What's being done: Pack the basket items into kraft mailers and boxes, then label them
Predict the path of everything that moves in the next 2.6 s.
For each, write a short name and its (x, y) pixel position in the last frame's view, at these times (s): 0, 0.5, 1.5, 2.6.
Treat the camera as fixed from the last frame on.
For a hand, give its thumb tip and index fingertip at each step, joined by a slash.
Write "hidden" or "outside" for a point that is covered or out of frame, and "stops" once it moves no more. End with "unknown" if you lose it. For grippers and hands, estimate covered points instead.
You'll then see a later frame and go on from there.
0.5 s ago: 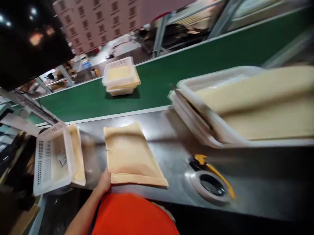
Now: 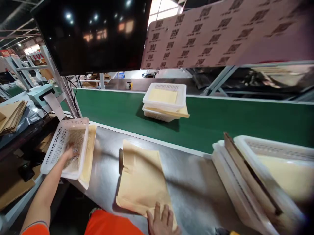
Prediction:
white shipping label: (74, 152) (71, 147) outside outside
left hand: (77, 149)/(74, 144) (71, 141)/(72, 143) (150, 215)/(146, 211) outside
right hand: (149, 211)/(154, 203) (148, 204)/(145, 200) (150, 215)/(145, 209) outside

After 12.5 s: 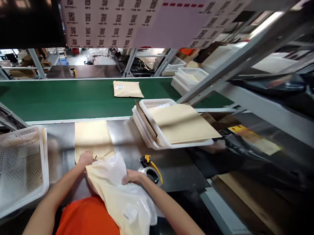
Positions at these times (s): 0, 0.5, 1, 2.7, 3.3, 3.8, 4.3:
kraft padded mailer: (93, 142) (89, 137) (96, 137) (93, 138) (92, 138) (90, 142) (87, 143)
cream item in clear plastic bag: (122, 195) hidden hidden (115, 184) (117, 180) (125, 181) (124, 181)
left hand: (92, 157)/(92, 157) (93, 154)/(95, 154) (98, 151)/(98, 152) (87, 160)/(88, 160) (91, 159)/(90, 160) (95, 166)/(97, 165) (100, 163)/(104, 159)

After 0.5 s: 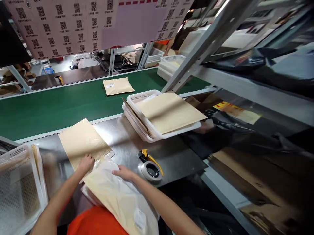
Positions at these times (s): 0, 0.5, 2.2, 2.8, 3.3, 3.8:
kraft padded mailer: (84, 144) (91, 143) (88, 145) (88, 145) (86, 149) (83, 151)
cream item in clear plastic bag: hidden hidden (118, 188) (118, 184) (126, 183) (126, 184)
left hand: (91, 161)/(93, 161) (95, 158)/(95, 158) (85, 169)/(86, 169) (89, 167)/(88, 169) (94, 174)/(97, 172) (99, 170)/(102, 164)

